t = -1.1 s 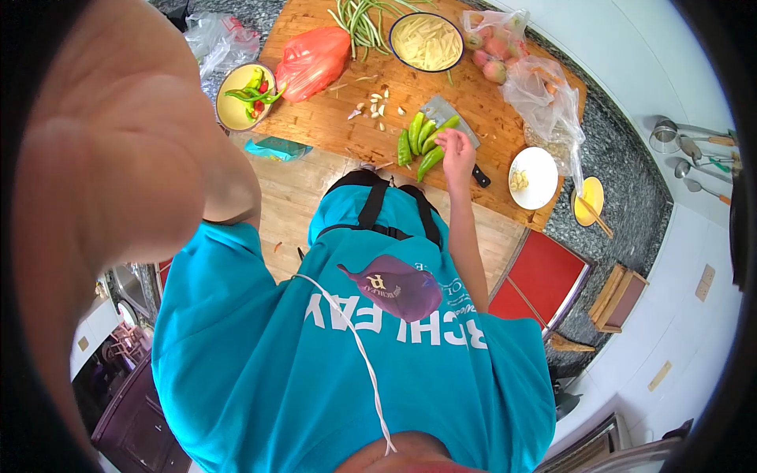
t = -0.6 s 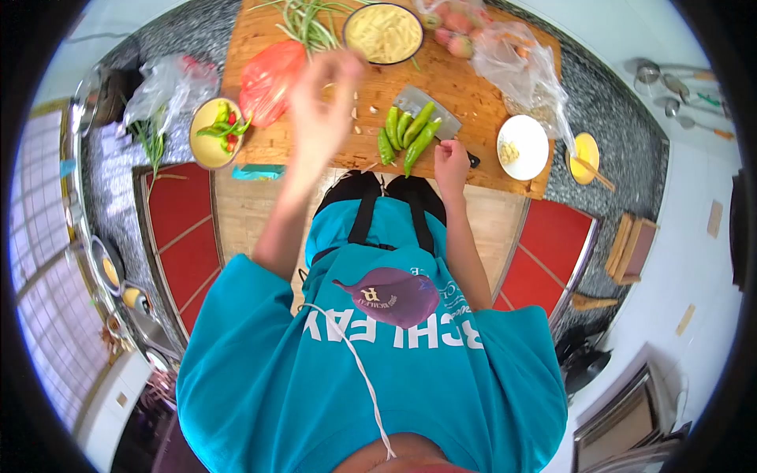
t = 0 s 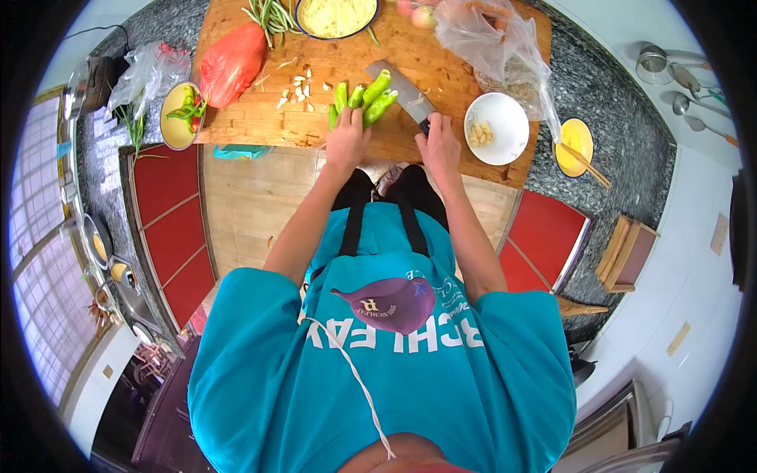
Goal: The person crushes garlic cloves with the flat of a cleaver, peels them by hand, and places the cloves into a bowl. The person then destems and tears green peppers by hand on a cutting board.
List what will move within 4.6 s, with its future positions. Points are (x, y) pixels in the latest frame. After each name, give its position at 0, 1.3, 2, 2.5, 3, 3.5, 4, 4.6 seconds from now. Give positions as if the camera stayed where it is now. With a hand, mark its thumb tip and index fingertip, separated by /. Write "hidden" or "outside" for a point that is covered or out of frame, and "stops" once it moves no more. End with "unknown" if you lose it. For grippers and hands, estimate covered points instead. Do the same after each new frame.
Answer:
steel cleaver with black handle: (408, 97) (438, 133) (440, 134) (440, 136) (429, 135) (425, 133) (419, 134) (407, 141)
long green pepper: (377, 109) (394, 117) (395, 119) (395, 118) (395, 118) stops
left hand: (370, 127)/(361, 113) (376, 130)/(379, 112) (375, 130)/(379, 113) stops
right hand: (419, 134)/(430, 118) (450, 163)/(451, 169) (449, 165)/(450, 171) (450, 164)/(449, 171) (435, 163)/(434, 169) (432, 158)/(433, 168) (428, 157)/(429, 168) (413, 162)/(412, 171)

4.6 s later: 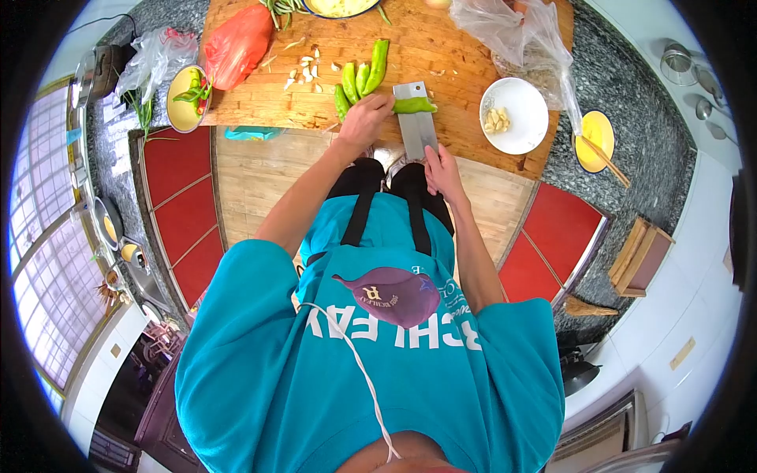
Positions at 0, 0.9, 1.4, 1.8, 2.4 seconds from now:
steel cleaver with black handle: (418, 124) (403, 122) (399, 128) (400, 126) (439, 129)
long green pepper: (410, 105) (421, 94) (416, 81) (365, 49) (395, 78)
left hand: (383, 114)/(395, 98) (404, 103)/(403, 91) (404, 93)/(398, 87) (378, 69)/(367, 74) (395, 101)/(392, 82)
right hand: (425, 147)/(423, 156) (400, 143)/(401, 152) (400, 154)/(401, 167) (407, 155)/(407, 163) (431, 160)/(429, 167)

